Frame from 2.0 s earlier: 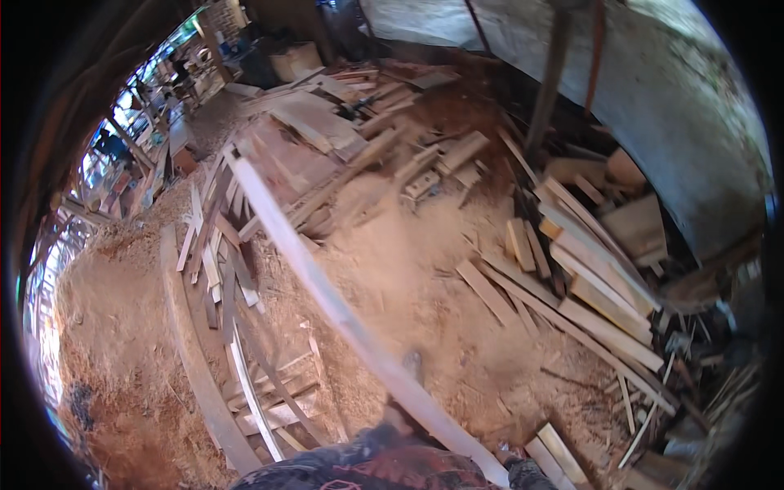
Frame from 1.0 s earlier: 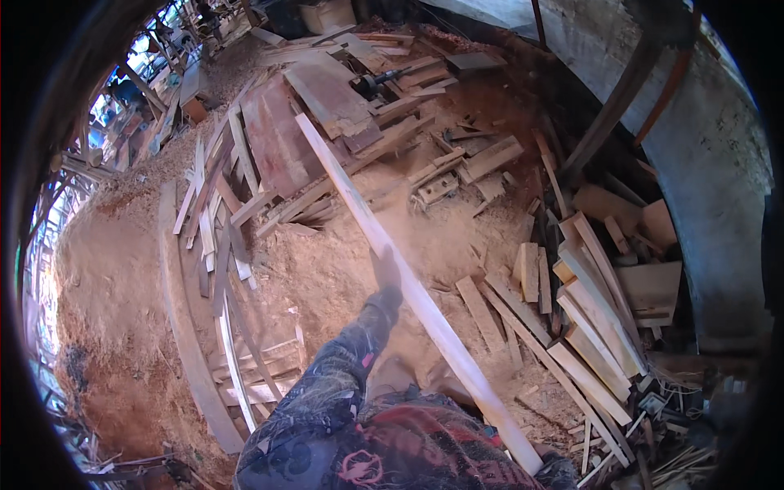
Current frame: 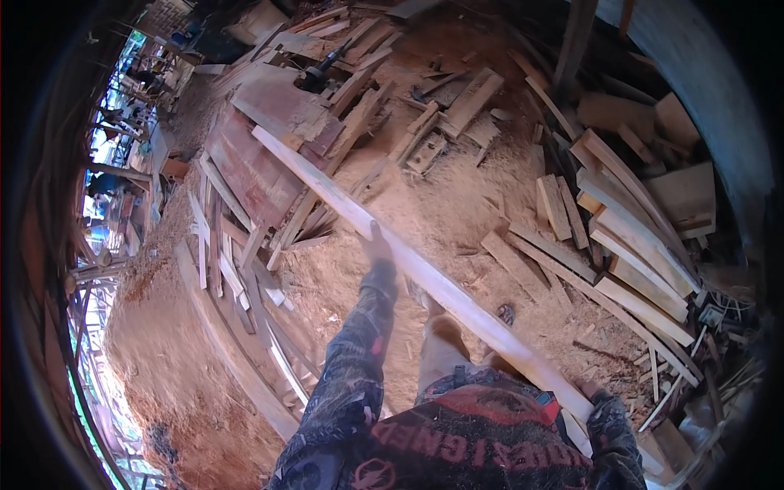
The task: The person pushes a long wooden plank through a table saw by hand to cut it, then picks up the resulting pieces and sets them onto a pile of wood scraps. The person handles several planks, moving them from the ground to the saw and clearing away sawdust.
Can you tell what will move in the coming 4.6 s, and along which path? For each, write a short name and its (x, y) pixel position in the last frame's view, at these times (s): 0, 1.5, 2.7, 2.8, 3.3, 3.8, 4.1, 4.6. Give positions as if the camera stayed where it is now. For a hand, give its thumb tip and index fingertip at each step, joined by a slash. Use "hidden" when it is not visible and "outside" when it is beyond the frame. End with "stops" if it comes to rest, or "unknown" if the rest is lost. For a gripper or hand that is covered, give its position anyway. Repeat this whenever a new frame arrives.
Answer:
long pale wooden plank: (392, 249) (338, 207) (315, 176) (305, 172) (302, 159) (293, 153) (290, 149) (285, 146)
left hand: (375, 221)/(362, 228) (319, 185)/(308, 198) (314, 165)/(296, 164) (310, 163)/(293, 163) (299, 151)/(284, 151) (288, 143)/(275, 144) (286, 140)/(271, 143) (281, 138)/(268, 139)
right hand: (576, 383)/(579, 386) (517, 342)/(521, 341) (448, 272)/(446, 285) (421, 269)/(425, 279) (433, 264)/(436, 271) (431, 249)/(434, 259) (429, 244)/(430, 254) (425, 236)/(425, 247)

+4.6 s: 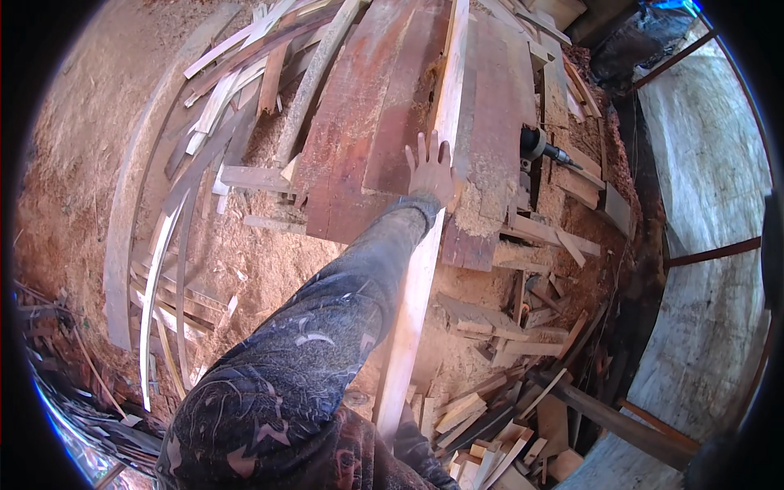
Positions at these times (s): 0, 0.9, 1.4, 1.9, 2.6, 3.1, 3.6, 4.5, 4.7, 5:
long pale wooden plank: (437, 169) (444, 138) (438, 157) (421, 229) (416, 243) (423, 219) (437, 192) (440, 165) (442, 158) (444, 148)
left hand: (453, 170)/(445, 142) (458, 139)/(449, 112) (468, 138)/(463, 113) (430, 262)/(423, 229) (433, 254)/(432, 226) (440, 244)/(438, 214) unknown
right hand: (396, 395)/(385, 394) (401, 371)/(387, 371) (391, 410)/(373, 418) (372, 456)/(366, 458) (377, 446)/(366, 450) (374, 444)/(370, 441) (387, 441)/(380, 438) (390, 423)/(382, 421) stops

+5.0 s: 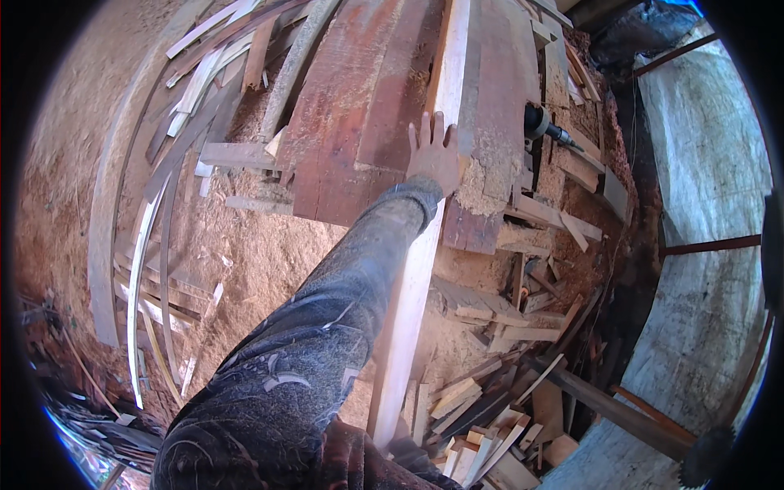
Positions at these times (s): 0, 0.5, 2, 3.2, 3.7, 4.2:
long pale wooden plank: (443, 120) (444, 111) (415, 160) (434, 178) (436, 170) (439, 157)
right hand: (387, 409)/(379, 407) (387, 400)/(379, 399) (398, 411)/(378, 415) (388, 430)/(377, 420) unknown

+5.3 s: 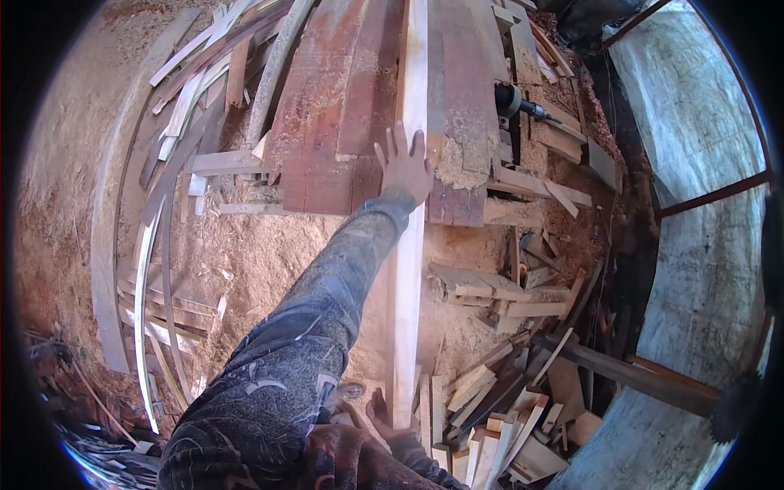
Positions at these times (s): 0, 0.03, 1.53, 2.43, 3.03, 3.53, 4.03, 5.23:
long pale wooden plank: (414, 119) (414, 119) (416, 91) (413, 80) (414, 73) (413, 65) (414, 58) (414, 49)
left hand: (427, 161)/(417, 131) (427, 159)/(416, 130) (430, 130)/(420, 103) (432, 213)/(424, 180) (430, 199)/(424, 166) (428, 186)/(426, 153) (428, 171)/(425, 141) (432, 150)/(426, 122)
right hand: (403, 400)/(391, 391) (403, 399)/(391, 390) (407, 379)/(393, 369) (414, 367)/(394, 352) (414, 358)/(395, 342) (412, 349)/(396, 331) (416, 338)/(395, 320) (413, 318)/(395, 301)

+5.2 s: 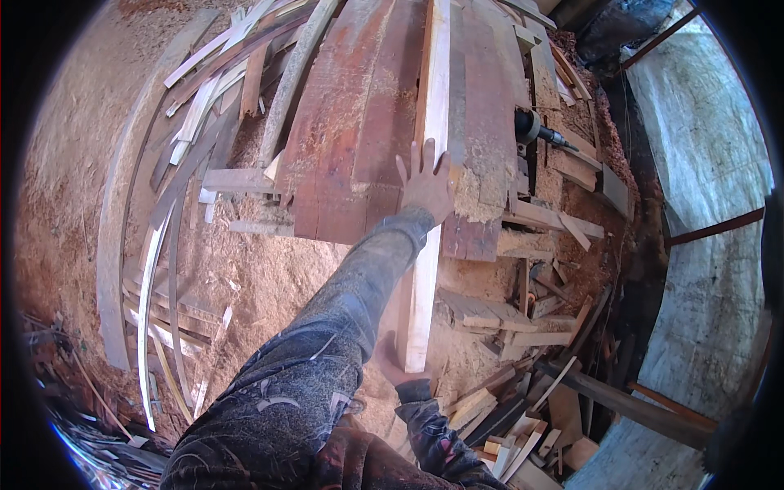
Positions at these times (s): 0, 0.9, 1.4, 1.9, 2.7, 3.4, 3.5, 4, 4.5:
long pale wooden plank: (435, 73) (437, 62) (439, 56) (448, 39) (450, 41) (439, 39) (449, 38) (429, 52) (420, 58)
left hand: (449, 183)/(444, 153) (447, 155)/(445, 126) (448, 138)/(446, 111) (446, 131)/(445, 107) unknown
right hand: (419, 348)/(402, 331) (419, 321)/(404, 307) (423, 304)/(407, 289) (417, 272)/(444, 251) (417, 238)/(436, 215) (422, 216)/(438, 193) (428, 212)/(445, 190) (429, 199)/(444, 179) (435, 182)/(449, 165)

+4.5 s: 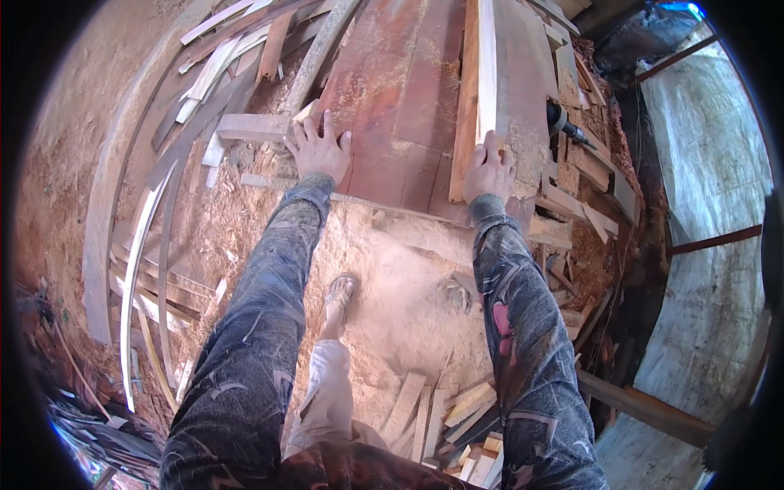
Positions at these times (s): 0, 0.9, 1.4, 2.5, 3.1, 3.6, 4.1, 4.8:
long pale wooden plank: (481, 27) (479, 26) (477, 29) (478, 32) (477, 11) outside outside outside
left hand: (345, 134)/(325, 111) (348, 135)/(327, 112) (346, 135)/(326, 111) (347, 136)/(327, 113) (349, 137)/(328, 113) (344, 141)/(327, 116) (339, 143)/(326, 119) (340, 150)/(328, 127)
right hand: (482, 148)/(495, 135) (486, 129)/(495, 115) (487, 116)/(496, 103) (489, 93)/(496, 85) (490, 84)/(497, 75) (489, 82)/(501, 73) (489, 58)/(500, 53) outside

